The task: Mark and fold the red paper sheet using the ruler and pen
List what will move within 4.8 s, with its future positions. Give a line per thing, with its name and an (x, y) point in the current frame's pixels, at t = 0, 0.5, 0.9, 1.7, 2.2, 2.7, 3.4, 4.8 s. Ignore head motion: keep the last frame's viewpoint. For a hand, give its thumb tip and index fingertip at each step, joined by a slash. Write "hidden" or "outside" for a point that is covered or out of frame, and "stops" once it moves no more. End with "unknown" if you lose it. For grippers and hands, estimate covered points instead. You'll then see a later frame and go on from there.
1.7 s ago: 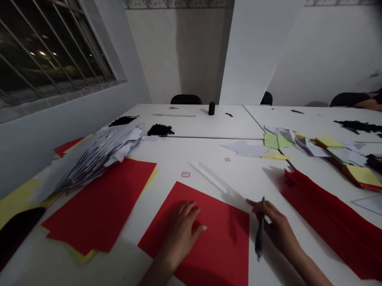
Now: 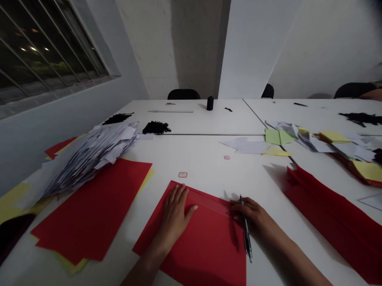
clear plastic ruler: (207, 203) (209, 198) (210, 199) (211, 206) (210, 205) (217, 203) (216, 204) (207, 203)
black pen: (246, 229) (255, 216) (255, 217) (254, 222) (251, 220) (259, 221) (260, 224) (239, 228)
left hand: (194, 205)/(189, 189) (194, 203)/(189, 187) (194, 204)/(191, 189) (195, 209)/(192, 194) (191, 202)/(187, 187) (60, 217)/(58, 208) (82, 217)/(82, 207) (191, 204)/(187, 188)
right hand: (239, 214)/(231, 211) (249, 207)/(243, 201) (252, 209)/(244, 203) (245, 212)/(242, 207) (244, 212)/(242, 206) (249, 218)/(248, 206) (251, 220)/(249, 208) (232, 217)/(225, 211)

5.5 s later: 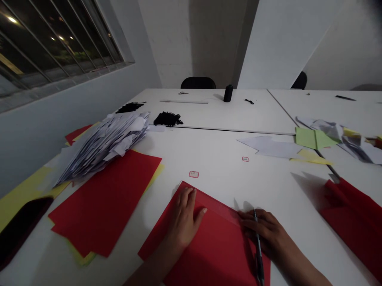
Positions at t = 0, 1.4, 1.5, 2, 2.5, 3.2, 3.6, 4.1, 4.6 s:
black pen: (258, 248) (259, 249) (259, 249) (258, 248) (258, 247) (251, 189) (218, 179) stops
left hand: (202, 208)/(198, 189) (202, 208)/(202, 194) stops
right hand: (248, 230)/(241, 224) (250, 229)/(241, 223) (250, 229)/(241, 223) (250, 229)/(240, 223) (249, 229)/(241, 223) (230, 190)/(226, 191) (201, 187)/(209, 187) (202, 184)/(209, 188) (204, 185)/(211, 188)

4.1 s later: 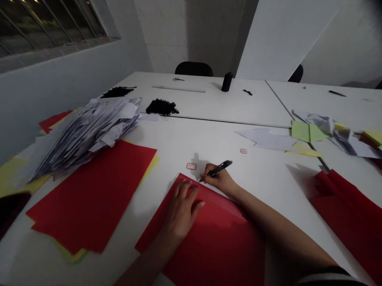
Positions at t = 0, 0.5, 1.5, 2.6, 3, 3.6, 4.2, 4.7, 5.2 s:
clear plastic ruler: (216, 200) (216, 200) (217, 200) (243, 215) (245, 215) (252, 216) (251, 215) (250, 214) (248, 212)
black pen: (216, 171) (216, 171) (217, 172) (262, 243) (263, 242) (264, 237) (264, 237) (268, 233) (275, 229)
left hand: (200, 200)/(201, 188) (200, 201)/(201, 189) (201, 202)/(202, 190) (201, 201)/(200, 191) (212, 209)/(217, 196) (213, 209)/(220, 197) stops
right hand: (201, 177)/(207, 181) (202, 177)/(209, 180) (201, 179)/(209, 182) (246, 229)/(233, 221) (250, 228)/(236, 220) (253, 224)/(237, 216) (252, 222)/(238, 216) (252, 220)/(241, 213) (258, 220)/(249, 209)

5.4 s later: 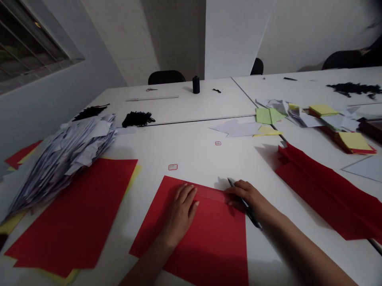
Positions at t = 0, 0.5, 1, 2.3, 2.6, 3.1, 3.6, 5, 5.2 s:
clear plastic ruler: (224, 197) (224, 196) (223, 198) (224, 197) (224, 197) (225, 198) (242, 206) (253, 203) (254, 204)
black pen: (245, 204) (245, 205) (250, 184) (219, 174) (219, 174) (239, 205) (264, 228) (267, 218) (267, 218)
left hand: (195, 201)/(200, 189) (195, 201)/(200, 189) (195, 202)/(200, 190) (195, 201)/(200, 189) (195, 201)/(200, 189) (195, 201)/(199, 189) (195, 201)/(198, 188) (221, 211)/(224, 196) (221, 211)/(224, 196)
right hand: (232, 199)/(225, 194) (232, 198)/(225, 194) (227, 187)/(222, 188) (206, 182)/(212, 183) (206, 182)/(212, 183) (226, 197)/(218, 195) (250, 218)/(237, 212) (254, 209)/(243, 203) (253, 209)/(243, 203)

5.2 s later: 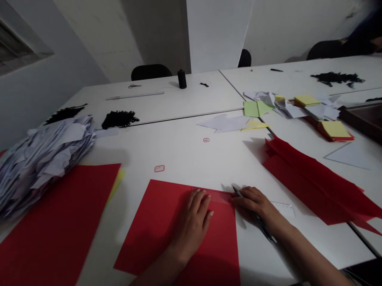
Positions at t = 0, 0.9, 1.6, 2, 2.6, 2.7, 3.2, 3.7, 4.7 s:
black pen: (254, 215) (254, 214) (254, 214) (254, 213) (254, 213) (254, 213) (254, 214) (260, 209) (235, 178)
right hand: (241, 207)/(230, 202) (241, 207)/(230, 202) (241, 206)/(231, 202) (241, 205)/(231, 202) (241, 206)/(232, 202) (241, 206)/(232, 203) (242, 206)/(232, 203) (243, 200)/(234, 195) (220, 185)/(225, 187)

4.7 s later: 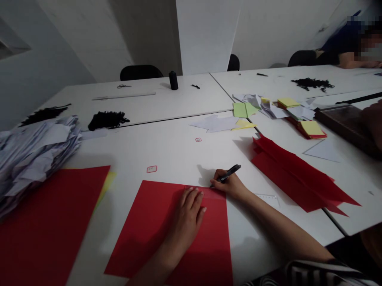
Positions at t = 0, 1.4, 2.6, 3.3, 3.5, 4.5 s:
red paper sheet: (175, 234) (175, 226) (160, 231) (166, 233) stops
clear plastic ruler: (232, 196) (222, 184) (201, 182) (201, 190) (197, 189) (209, 203)
black pen: (226, 176) (238, 195) (227, 196) (228, 206) (220, 211) (215, 204)
left hand: (202, 207)/(206, 194) (204, 206)/(211, 203) (186, 199)/(187, 185) (107, 199)/(112, 192) (132, 190)/(137, 185) (189, 187)/(185, 174)
right hand: (212, 182)/(217, 185) (232, 187)/(222, 185) (225, 191)/(218, 188) (223, 202)/(217, 196) (221, 206)/(210, 199) (207, 200)/(200, 194)

